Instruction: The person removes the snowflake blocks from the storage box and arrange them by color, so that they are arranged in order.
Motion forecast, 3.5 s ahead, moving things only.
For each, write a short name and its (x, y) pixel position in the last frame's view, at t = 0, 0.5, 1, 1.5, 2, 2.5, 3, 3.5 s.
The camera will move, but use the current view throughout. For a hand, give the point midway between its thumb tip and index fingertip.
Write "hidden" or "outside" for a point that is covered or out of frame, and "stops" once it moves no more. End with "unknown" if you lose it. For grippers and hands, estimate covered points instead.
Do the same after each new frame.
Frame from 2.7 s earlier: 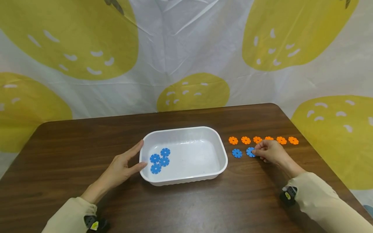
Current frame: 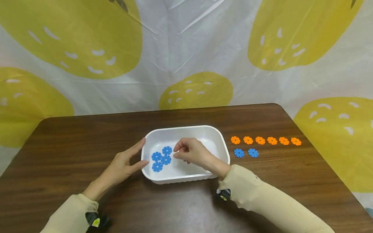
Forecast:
right hand: (178, 152) (171, 156) (170, 156) (169, 157) (169, 157) (170, 157) (171, 157) (174, 154)

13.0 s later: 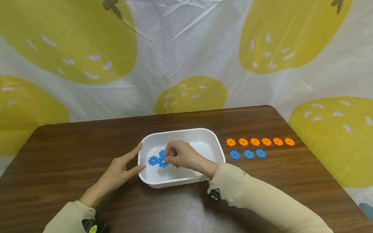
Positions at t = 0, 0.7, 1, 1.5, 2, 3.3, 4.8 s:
blue snowflake block: (163, 162) (184, 150) (196, 146) (223, 140) (250, 141) (272, 151) (272, 152)
right hand: (169, 157) (189, 147) (201, 143) (227, 138) (251, 139) (272, 149) (273, 151)

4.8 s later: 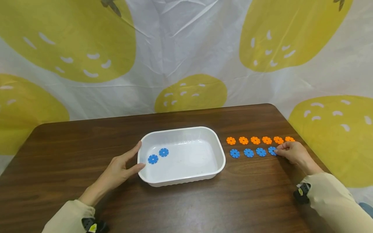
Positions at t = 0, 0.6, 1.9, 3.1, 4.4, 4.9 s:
right hand: (273, 150) (272, 147) (182, 142) (169, 150) stops

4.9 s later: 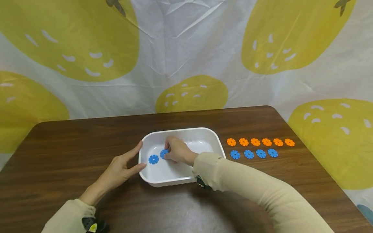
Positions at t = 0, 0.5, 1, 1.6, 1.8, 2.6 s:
blue snowflake block: (165, 154) (167, 153) (175, 147) (200, 139) (208, 139) (245, 138)
right hand: (169, 152) (170, 150) (179, 143) (203, 136) (211, 136) (244, 135)

